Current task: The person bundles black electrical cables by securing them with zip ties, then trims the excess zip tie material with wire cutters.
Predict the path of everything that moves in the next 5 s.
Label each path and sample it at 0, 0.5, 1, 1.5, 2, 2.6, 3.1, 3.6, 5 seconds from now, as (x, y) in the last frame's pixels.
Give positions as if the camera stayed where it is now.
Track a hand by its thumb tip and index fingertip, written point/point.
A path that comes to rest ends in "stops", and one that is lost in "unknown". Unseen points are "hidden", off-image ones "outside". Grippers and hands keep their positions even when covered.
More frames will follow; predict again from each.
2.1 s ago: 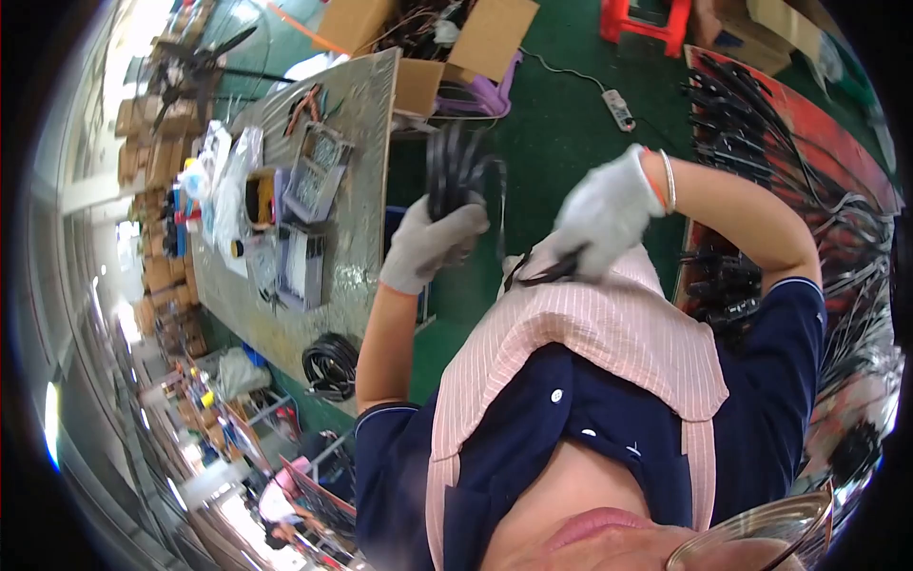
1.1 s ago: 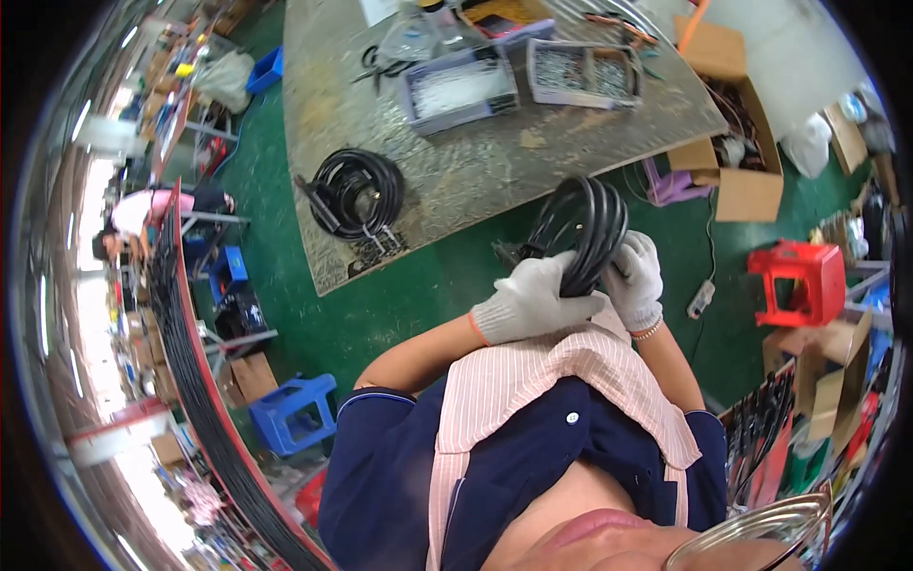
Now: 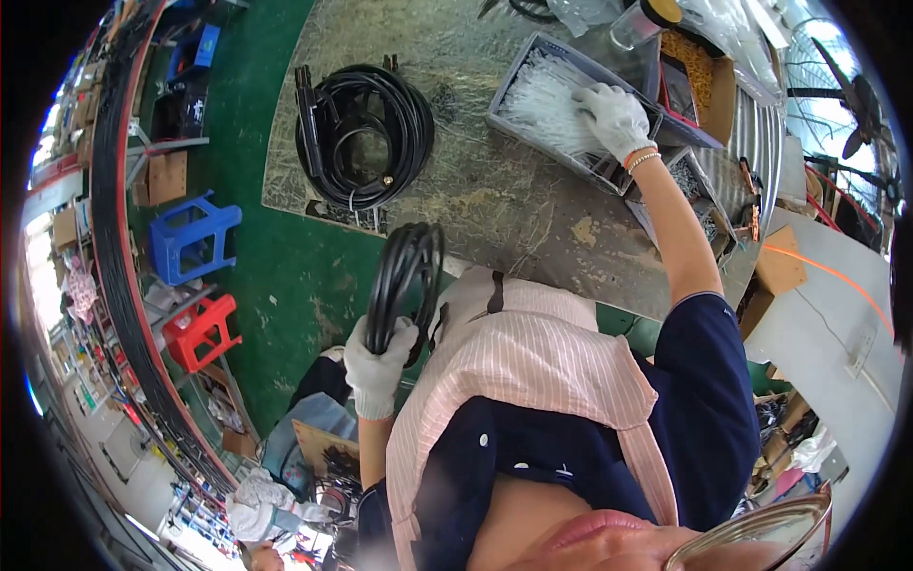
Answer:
black cable with clamp: (405, 283) (351, 336) (297, 440) (314, 414) (306, 430) (316, 436) (320, 449) (314, 466) (345, 492)
white zip tie: hidden (540, 129) (352, 375) (357, 373) (361, 371) (319, 389) (349, 387) (336, 393) hidden
left hand: (415, 328)/(403, 327) (377, 363)/(333, 352) (347, 422)/(295, 380) (332, 409)/(296, 385) (363, 400)/(302, 365) (369, 413)/(329, 380) (382, 396)/(336, 372) (377, 398)/(322, 378) (360, 393)/(325, 386)
right hand: (582, 110)/(581, 97) (544, 140)/(539, 123) (368, 379)/(366, 370) (599, 109)/(599, 103) (387, 364)/(384, 358) (371, 391)/(366, 384) (365, 406)/(355, 393) (351, 407)/(318, 379) (340, 387)/(338, 388)

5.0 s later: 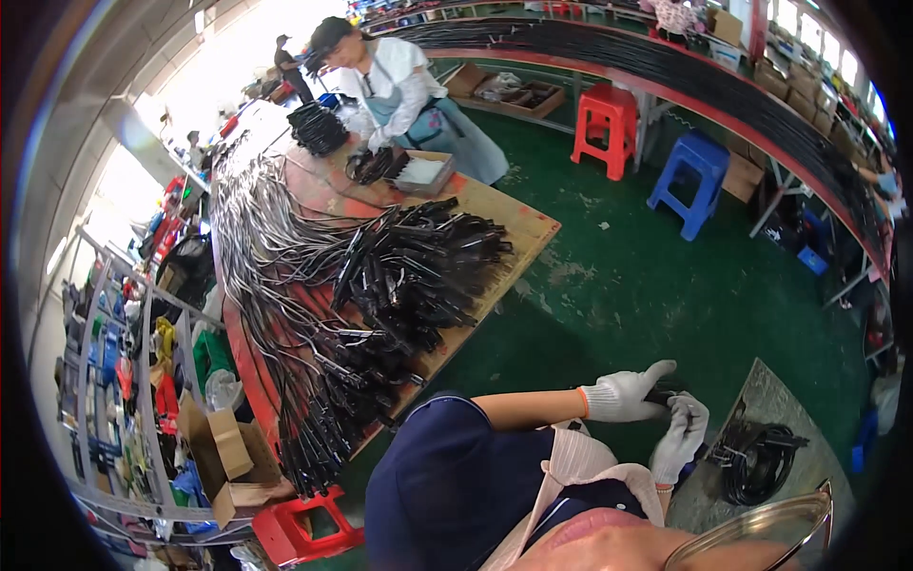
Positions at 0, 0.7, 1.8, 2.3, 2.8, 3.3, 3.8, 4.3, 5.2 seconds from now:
black cable with clamp: (668, 398) (734, 384) (787, 464) (726, 555) stops
black cable with clamp: hidden hidden hidden hidden (297, 443) (300, 443) outside outside outside
left hand: (662, 410)/(669, 365) (710, 370)/(711, 347) (741, 415)/(733, 412) (708, 526)/(689, 497) (528, 560)/(533, 549) (491, 550)/(490, 557) outside outside outside
right hand: (688, 405)/(686, 402) (693, 443)/(692, 433) (778, 471)/(786, 494) (474, 507)/(454, 509) (298, 423)/(284, 413) (297, 431)/(299, 414) (415, 566)/(416, 569) outside outside

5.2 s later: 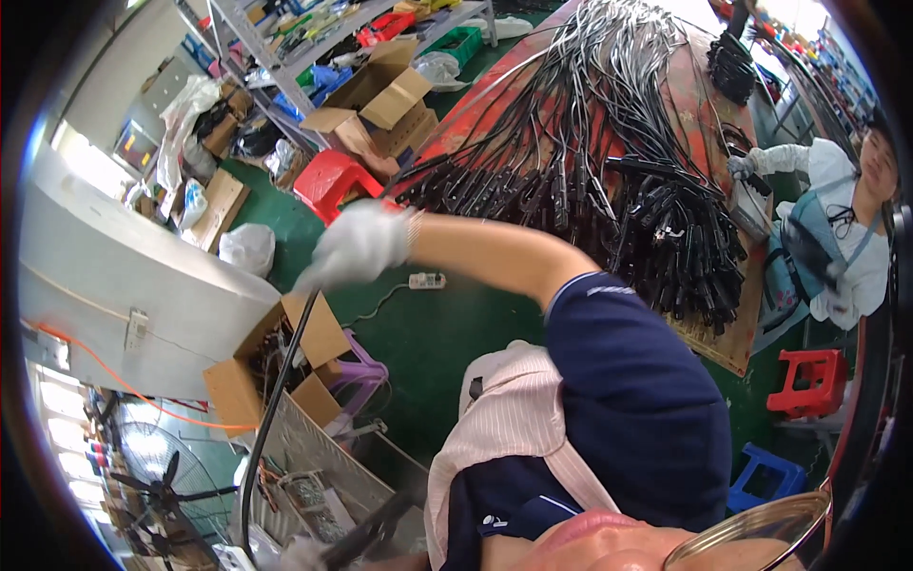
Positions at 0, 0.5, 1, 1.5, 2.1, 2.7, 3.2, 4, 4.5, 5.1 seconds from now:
black cable with clamp: (282, 385) (352, 404) (349, 395) (347, 399) (351, 476) (359, 424) (321, 484) (319, 426) (365, 414) (320, 463)
left hand: (279, 543)/(284, 518) (328, 429)/(320, 416) (331, 400)/(360, 391) (301, 446)/(353, 419) (285, 565)/(332, 569) (301, 405)/(333, 395) outside (268, 452)/(305, 437) (301, 427)/(349, 411) (286, 549)/(324, 552)
right hand: (330, 278)/(319, 281) (368, 344)/(348, 338) (276, 295)/(262, 281) (288, 291)/(280, 277) (513, 165)/(498, 165) (324, 391)/(307, 386) (506, 134)/(487, 130) (441, 383)/(424, 374) (303, 357)/(280, 363) (497, 239)/(484, 236)

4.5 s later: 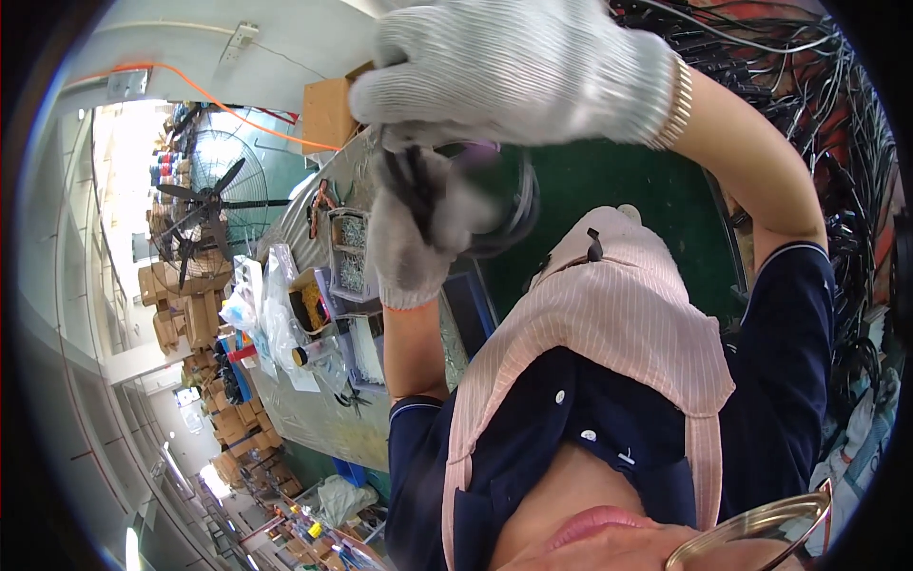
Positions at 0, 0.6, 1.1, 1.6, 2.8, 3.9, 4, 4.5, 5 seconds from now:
black cable with clamp: (464, 193) (376, 222) (476, 203) (369, 234) (465, 217) (496, 225) (489, 257) (432, 353) (412, 411)
left hand: (374, 173)/(444, 177) (283, 311)/(323, 327) (430, 186)/(450, 186) (303, 323)/(317, 293) (389, 301)/(407, 278) (499, 228)/(512, 229) (495, 250)/(503, 247) (476, 350)/(460, 345) (432, 401)/(423, 402)
right hand: (420, 84)/(381, 81) (701, 108)/(689, 94) (452, 145)/(412, 117) (701, 77)/(692, 66) (708, 13)/outside (526, 220)/(508, 196) (517, 237)/(497, 218) (446, 333)/(417, 339) (397, 397)/(388, 409)

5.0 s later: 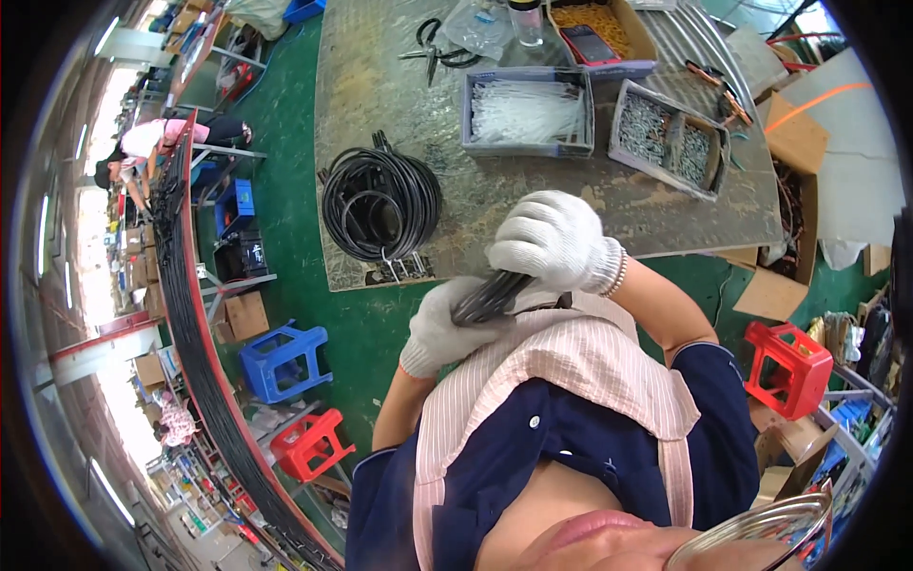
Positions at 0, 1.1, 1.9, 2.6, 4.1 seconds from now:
black cable with clamp: (495, 293) (443, 289) (389, 342) (397, 349) (401, 429)
white zip tie: hidden (498, 128) (441, 345) (374, 346) (378, 417)
left hand: (513, 328)/(503, 296) (460, 326)/(450, 327) (416, 361)/(397, 352) (426, 366)/(386, 349) (418, 416)/(367, 422)
right hand: (519, 273)/(500, 259) (516, 141)/(513, 130) (465, 345)/(460, 339) (424, 341)/(424, 337) (393, 410)/(377, 401)

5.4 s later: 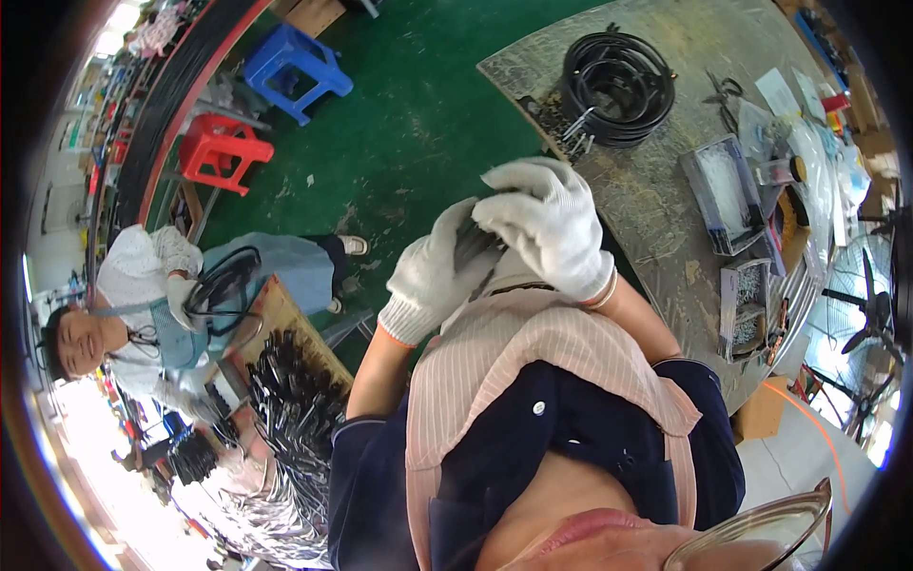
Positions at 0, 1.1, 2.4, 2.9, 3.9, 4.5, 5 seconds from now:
black cable with clamp: (478, 243) (594, 86) (652, 116) hidden hidden hidden hidden
left hand: (490, 254)/(464, 202) (568, 134)/(556, 128) (661, 205)/(697, 185) (620, 415)/(643, 431) (594, 568)/outside outside (397, 555)/(398, 561)
right hand: (495, 220)/(488, 211) (636, 109)/(659, 100) (526, 378)/(528, 387) (519, 462)/(523, 468) (515, 546)/(509, 548) (484, 561)/(473, 558) (449, 536)/(449, 531)

